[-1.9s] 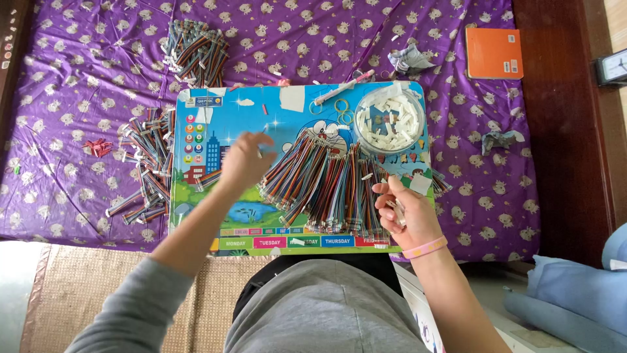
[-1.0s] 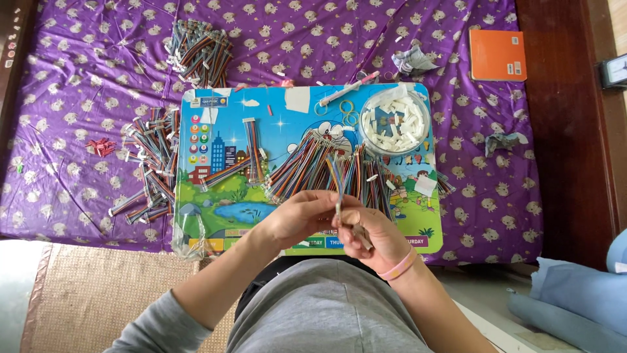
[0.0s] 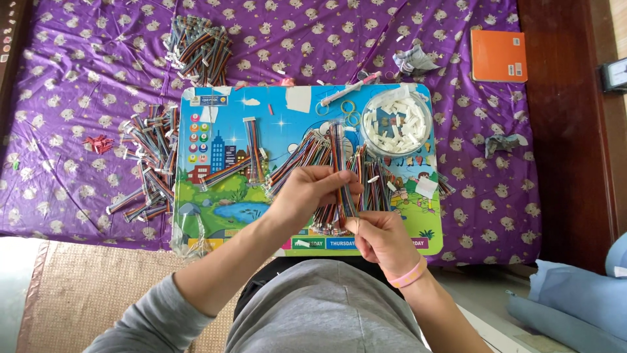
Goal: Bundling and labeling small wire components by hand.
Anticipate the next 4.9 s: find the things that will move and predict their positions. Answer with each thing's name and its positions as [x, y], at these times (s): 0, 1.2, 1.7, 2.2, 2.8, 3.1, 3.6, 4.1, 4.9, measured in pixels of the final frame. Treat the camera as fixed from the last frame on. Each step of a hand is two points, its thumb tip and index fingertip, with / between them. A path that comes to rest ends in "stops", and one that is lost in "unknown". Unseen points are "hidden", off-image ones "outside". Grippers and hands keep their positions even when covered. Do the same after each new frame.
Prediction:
multicolored ribbon cable: [342, 175] [330, 238] [325, 241] [317, 237] [313, 238] [303, 234] [298, 224] stops
handful of small white connectors: hidden hidden hidden [380, 221] [384, 225] [386, 226] [390, 230] [392, 232] [393, 235]
left hand: [348, 175]/[356, 182] [373, 204]/[372, 219] [372, 206]/[372, 219] [356, 220]/[361, 230] [357, 230]/[361, 235] [350, 230]/[353, 235] [346, 220]/[345, 228] [344, 220]/[344, 229] [346, 222]/[344, 233]
right hand: [347, 222]/[347, 236] [371, 183]/[362, 186] [371, 188]/[363, 199] [372, 206]/[361, 197] [356, 206]/[351, 209] [363, 217]/[352, 206] [366, 217]/[355, 203] [365, 217]/[355, 202] [366, 219]/[357, 209]

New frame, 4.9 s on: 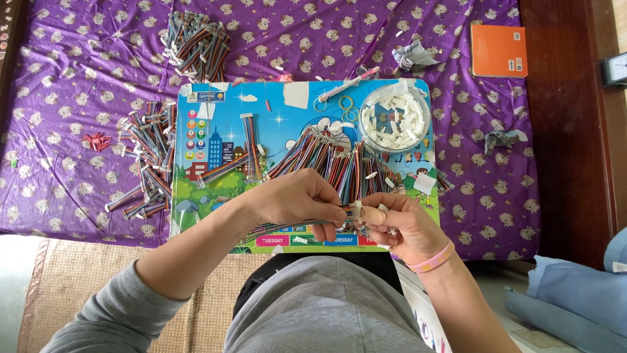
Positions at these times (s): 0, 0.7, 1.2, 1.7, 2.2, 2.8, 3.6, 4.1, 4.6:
multicolored ribbon cable: [296, 224] [293, 225] [290, 224] [291, 221] [298, 224] [288, 227] [329, 201] [337, 201] [340, 205]
left hand: [344, 218]/[342, 229] [345, 219]/[345, 227] [343, 226]/[344, 233] [341, 222]/[342, 226] [343, 223]/[344, 230] [342, 219]/[340, 233] [339, 207]/[334, 226] [342, 204]/[335, 220] [336, 203]/[332, 218]
right hand: [364, 214]/[356, 205] [365, 211]/[354, 202] [363, 216]/[352, 205] [363, 218]/[352, 207] [360, 219]/[355, 210] [353, 219]/[352, 211] [355, 209]/[354, 202] [355, 206]/[351, 198] [351, 210]/[348, 204]

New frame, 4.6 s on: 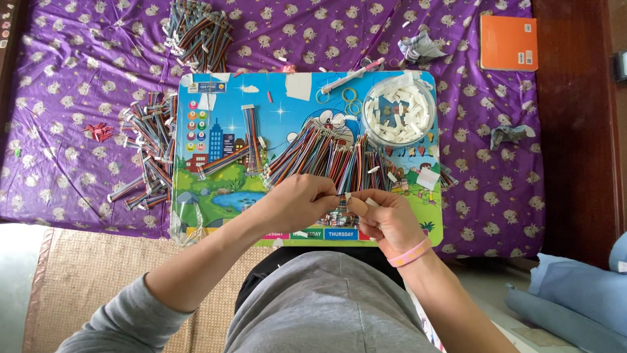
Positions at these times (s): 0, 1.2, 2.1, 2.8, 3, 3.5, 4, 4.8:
multicolored ribbon cable: [339, 199] [194, 143] stops
multicolored ribbon cable: hidden hidden hidden [346, 145] [347, 142] [320, 160] [327, 170] [330, 219]
left hand: [336, 197]/[332, 212] [270, 157]/[265, 161] [334, 179]/[322, 182] [348, 180]/[347, 212] [352, 180]/[357, 201] [318, 137]/[330, 142] [318, 122]/[332, 125] [361, 188]/[350, 212]
right hand: [351, 204]/[348, 198] [346, 184]/[334, 182] [336, 194]/[331, 201] [344, 201]/[343, 215] [340, 200]/[348, 217] [338, 212]/[339, 229] [341, 225]/[342, 238] [364, 172]/[356, 170]

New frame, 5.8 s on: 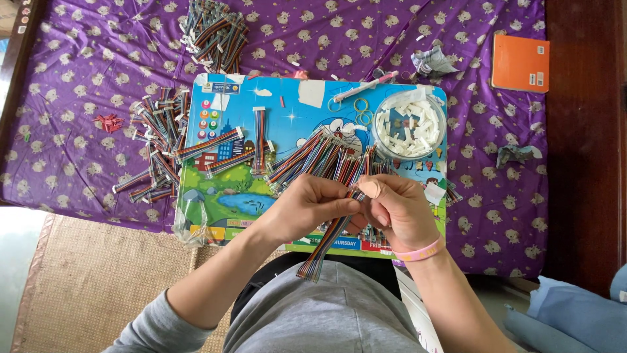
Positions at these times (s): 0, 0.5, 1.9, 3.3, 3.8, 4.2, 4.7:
multicolored ribbon cable: [330, 235] [320, 230] [317, 219] [298, 213] [294, 211] [294, 209] [296, 216]
left hand: [357, 204]/[346, 224] [359, 198]/[340, 221] [358, 208]/[362, 215] [340, 216]/[343, 219] [338, 214]/[340, 218] [341, 216]/[343, 221] [342, 220]/[345, 224]
right hand: [369, 184]/[359, 186] [362, 178]/[352, 191] [366, 182]/[361, 172] [369, 209]/[356, 199] [364, 209]/[353, 198] [365, 215]/[355, 202] [370, 214]/[357, 206]

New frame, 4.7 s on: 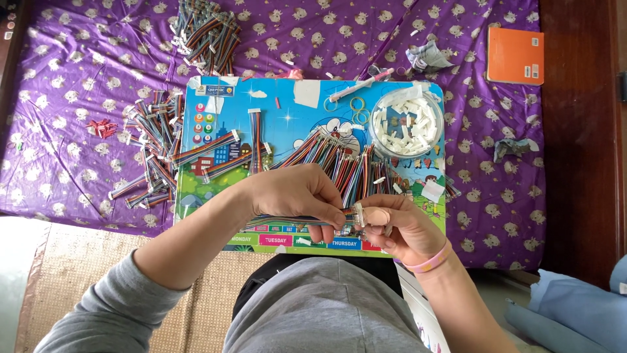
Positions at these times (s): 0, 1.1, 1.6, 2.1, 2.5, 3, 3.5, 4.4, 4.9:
multicolored ribbon cable: [297, 221] [342, 210] [324, 216] [316, 221] [313, 226] [339, 213] [275, 203] [213, 166] [223, 152]
handful of small white connectors: [386, 230] hidden hidden hidden hidden hidden hidden [381, 214] [353, 224]
left hand: [343, 224]/[347, 228] [344, 220]/[344, 232] [341, 208]/[344, 227] [334, 210]/[333, 231] [339, 218]/[333, 235] [343, 207]/[332, 225] [342, 207]/[332, 209] [257, 162]/[253, 158] [296, 197]/[280, 197]
right hand: [371, 216]/[358, 208] [356, 219]/[353, 209] [360, 206]/[356, 201] [352, 214]/[349, 208] [350, 219]/[347, 214] [357, 212]/[354, 205] [361, 205]/[357, 201] [376, 182]/[360, 192] [338, 200]/[328, 203]

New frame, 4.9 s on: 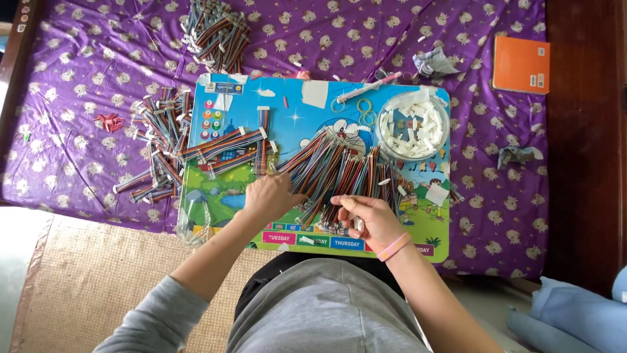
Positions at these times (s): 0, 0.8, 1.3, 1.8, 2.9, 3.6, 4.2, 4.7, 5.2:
multicolored ribbon cable: hidden [339, 161] [333, 176] [338, 225] [339, 234] [334, 232] [326, 240] stops
left hand: [301, 195]/[285, 195] [358, 206]/[354, 225] [337, 162]/[348, 170] [370, 200]/[367, 212] [370, 214]/[358, 230] [362, 215]/[358, 229] [358, 221]/[357, 230] [359, 220]/[356, 230] [359, 219]/[357, 224]
right hand: [343, 199]/[333, 202] [347, 213]/[342, 228] [343, 219]/[351, 251] [372, 176]/[360, 182] [369, 178]/[382, 218] [369, 187]/[356, 205] [358, 185]/[380, 229] [355, 173]/[361, 223] [363, 178]/[352, 216]

